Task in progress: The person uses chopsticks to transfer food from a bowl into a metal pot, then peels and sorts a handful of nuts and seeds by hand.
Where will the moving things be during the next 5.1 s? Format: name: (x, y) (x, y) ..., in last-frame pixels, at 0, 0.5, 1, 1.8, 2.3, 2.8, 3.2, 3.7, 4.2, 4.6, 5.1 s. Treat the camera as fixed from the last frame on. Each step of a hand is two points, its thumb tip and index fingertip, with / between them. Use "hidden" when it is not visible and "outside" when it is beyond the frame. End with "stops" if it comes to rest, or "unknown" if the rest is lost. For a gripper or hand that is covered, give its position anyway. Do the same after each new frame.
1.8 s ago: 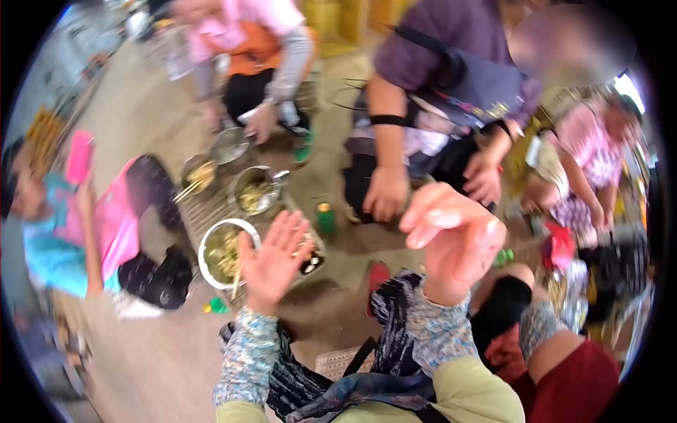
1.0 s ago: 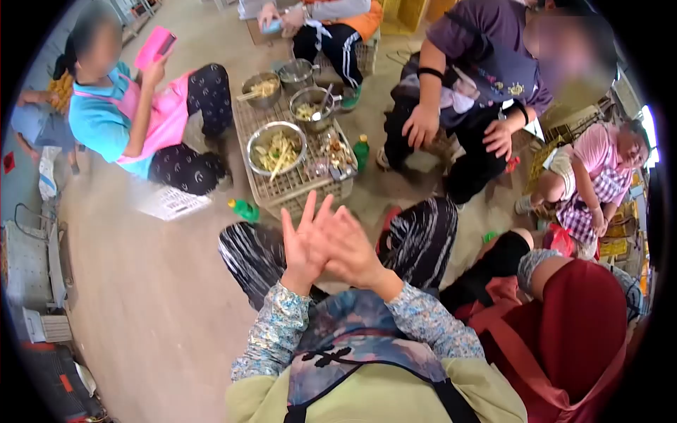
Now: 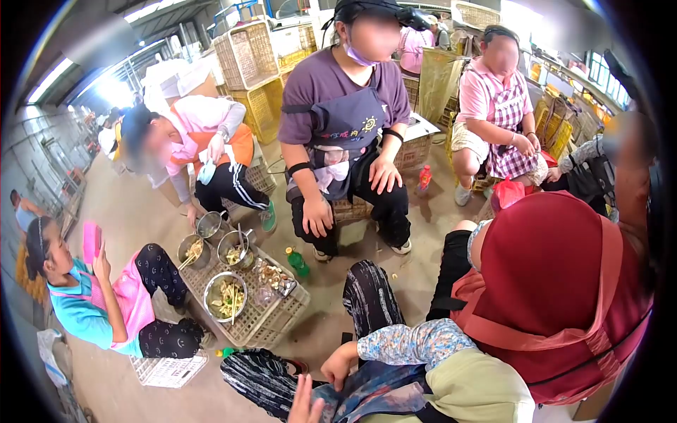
metal spoon: (242, 244) (242, 244) (242, 244) (242, 244) (242, 244) (242, 252) (230, 253) (229, 274) (240, 292) (236, 254) (238, 251)
left hand: (321, 401)/(308, 378) (317, 393)/(289, 384) (318, 391)/(298, 378) (239, 361)/(230, 351) (223, 324)/(214, 321) (231, 320)/(226, 324) (234, 318)/(243, 327) (232, 319)/(240, 322) (241, 313)/(248, 313) (239, 315)/(244, 316) (237, 306)/(245, 307)
right hand: (336, 391)/(344, 381) (288, 374)/(284, 382) (293, 375)/(287, 375) (291, 341)/(290, 346) (255, 262)/(256, 262) (237, 235)/(237, 230) (232, 245)/(231, 245) (241, 264)/(240, 261) (251, 301)/(249, 297) (239, 261)/(240, 260) (249, 303)/(235, 300)

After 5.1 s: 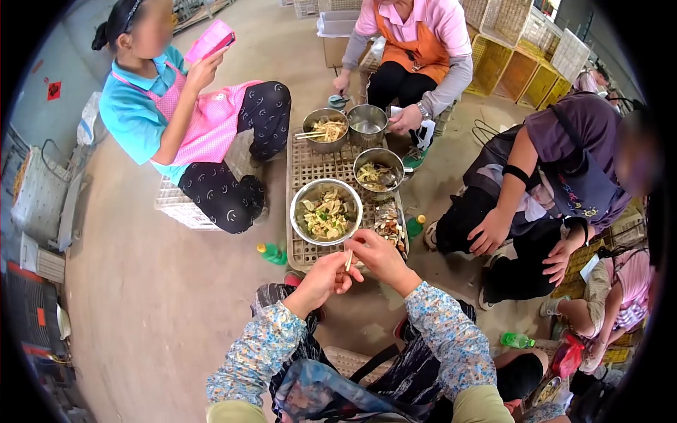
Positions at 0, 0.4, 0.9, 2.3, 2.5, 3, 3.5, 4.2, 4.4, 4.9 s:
wide steel bowl: (326, 211) (326, 211) (326, 211) (304, 139) (301, 114) (303, 94) (319, 100) (322, 92) stops
pair of wooden chopsticks: (349, 259) (416, 192) (403, 202) (322, 129) (342, 119) (368, 120) (345, 101) (340, 101) (343, 105) (340, 88)
left hand: (347, 254)/(354, 263) (364, 226)/(370, 227) (281, 208)/(282, 206) (280, 162)/(281, 159) (281, 131)/(278, 131) (287, 105)/(280, 107) (296, 105)/(295, 101) (295, 100)/(295, 96) (291, 100)/(290, 97) (294, 100)/(291, 100)
right hand: (358, 255)/(347, 242) (421, 195)/(422, 189) (412, 199)/(404, 197) (330, 128)/(323, 125) (345, 110)/(339, 114) (383, 116)/(375, 116) (346, 101)/(344, 96) (339, 100)/(337, 97) (342, 103)/(341, 103) (341, 89)/(340, 84)

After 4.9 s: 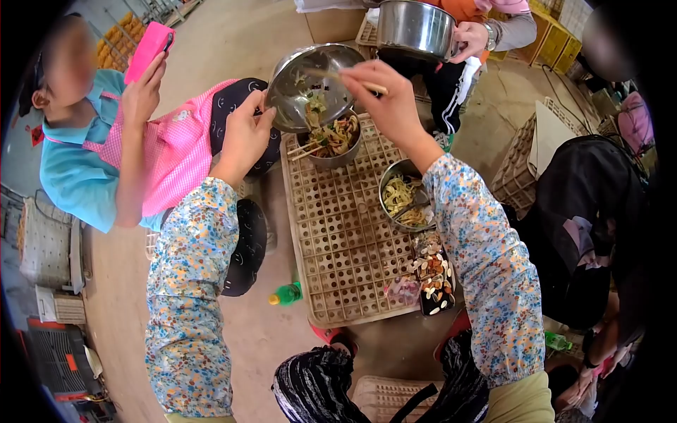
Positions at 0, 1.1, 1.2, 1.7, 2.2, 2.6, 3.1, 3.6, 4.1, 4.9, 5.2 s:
wide steel bowl: (314, 88) (319, 81) (317, 84) (315, 80) (288, 84) (295, 202) (334, 250) stops
steel pot with handle and sticker: (408, 197) (408, 197) (408, 197) (408, 197) (408, 197) (408, 197) (408, 197) (408, 197) (408, 197) (421, 205) (430, 265)
pair of wooden chopsticks: (347, 80) (356, 113) (364, 114) (355, 129) (364, 131) (457, 157) hidden hidden hidden (505, 244) (483, 282)
left hand: (274, 109)/(269, 111) (275, 110)/(271, 93) (275, 116)/(271, 98) (273, 115)/(267, 97) (263, 123)/(252, 133) (267, 246)/(269, 245) (316, 259)/(305, 248) (442, 302)/(443, 302) (460, 232)/(467, 227) (463, 239)/(471, 247) (432, 330)/(431, 341)
right hand: (349, 82)/(345, 73) (365, 122)/(358, 111) (372, 117)/(367, 105) (350, 133)/(346, 125) (374, 129)/(365, 127) (466, 154)/(459, 154) (415, 218)/(415, 213) (387, 245)/(382, 235) (374, 254)/(358, 245) (516, 241)/(508, 228) (475, 285)/(473, 272)

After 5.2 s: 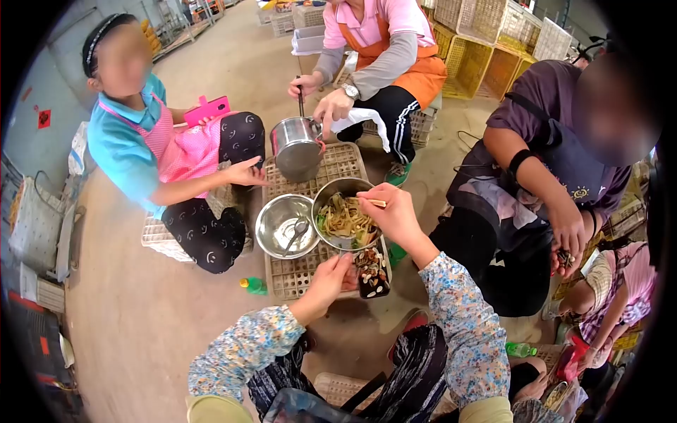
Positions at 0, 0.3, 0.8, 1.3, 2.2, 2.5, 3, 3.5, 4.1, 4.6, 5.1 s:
steel pot with handle and sticker: (347, 215) (307, 220) (280, 206) (272, 175) (271, 138) (290, 138) (293, 136) (296, 138) (286, 133) (295, 129) (293, 130)
pair of wooden chopsticks: (370, 201) (343, 214) (273, 201) (279, 183) (311, 142) (334, 152) (347, 163) (358, 170) (318, 120) (315, 137) (330, 148)
left hand: (345, 250)/(349, 266) (292, 263)/(294, 280) (257, 247)/(263, 260) (248, 211)/(254, 225) (268, 160)/(261, 164) (273, 166)/(271, 162) (273, 160)/(271, 158) (275, 159)/(273, 156) (264, 152)/(258, 154) (274, 152)/(266, 153) (272, 152)/(265, 152)
right hand: (363, 201)/(361, 194) (329, 207)/(333, 215) (274, 189)/(269, 197) (274, 174)/(274, 182) (319, 135)/(315, 138) (342, 146)/(337, 147) (356, 158)/(349, 159) (367, 166)/(360, 167) (317, 121)/(317, 117) (312, 137)/(309, 135) (327, 148)/(325, 144)

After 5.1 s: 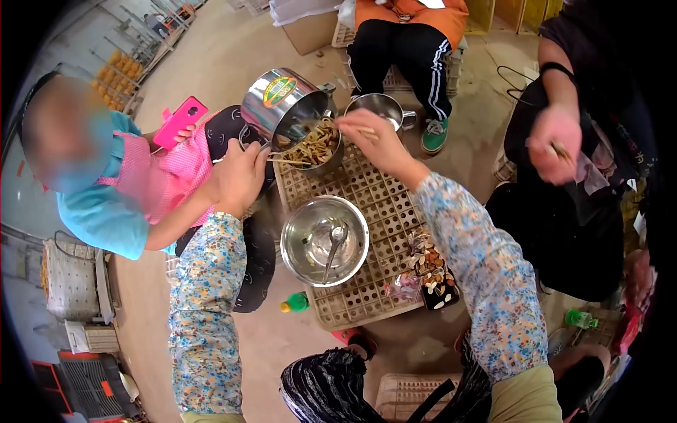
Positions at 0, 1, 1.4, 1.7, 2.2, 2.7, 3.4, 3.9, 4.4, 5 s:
steel pot with handle and sticker: (286, 110) (253, 145) (252, 249) (231, 263) (311, 241) stops
pair of wooden chopsticks: (349, 127) (351, 216) (325, 244) (321, 267) (328, 248) (334, 230) stops
metal spoon: (335, 244) (335, 244) (328, 246) (323, 247) (310, 250) (313, 245) stops
handful of nuts and seeds: hidden hidden hidden hidden hidden hidden (592, 294) (592, 294) (540, 383) (504, 422)
left hand: (264, 152)/(255, 154) (238, 207)/(239, 206) (243, 313)/(253, 322) (232, 318)/(241, 334) (302, 278)/(309, 279) (271, 379)/(270, 369) outside (531, 355)/(532, 372) (531, 383)/(555, 368) (505, 407)/(529, 394)
right hand: (345, 127)/(339, 121) (353, 220)/(351, 216) (327, 266)/(327, 264) (328, 269)/(324, 265) (323, 273)/(310, 266) (390, 380)/(392, 373) (539, 353)/(522, 343) (574, 348)/(571, 332) (569, 389)/(575, 370) outside/(551, 411)

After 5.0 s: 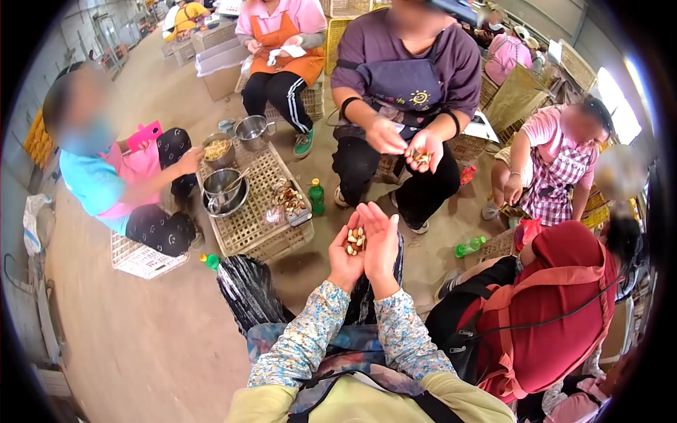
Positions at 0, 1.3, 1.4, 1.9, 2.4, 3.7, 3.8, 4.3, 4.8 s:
handful of nuts and seeds: (355, 241) (292, 243) (280, 232) (270, 197) (267, 188) (265, 193) (267, 192) (264, 185) (263, 181)
left hand: (345, 226)/(357, 213) (285, 228)/(292, 221) (275, 217)/(282, 210) (267, 181)/(275, 182) (270, 175)/(278, 178) (271, 180)/(274, 183) (270, 179)/(274, 183) (259, 174)/(272, 167) (255, 168)/(270, 159)
right hand: (397, 216)/(370, 205) (307, 206)/(305, 202) (298, 196)/(297, 192) (275, 180)/(273, 174) (275, 177)/(273, 172) (281, 183)/(278, 176) (279, 181)/(276, 171) (270, 159)/(261, 162) (274, 177)/(269, 170)

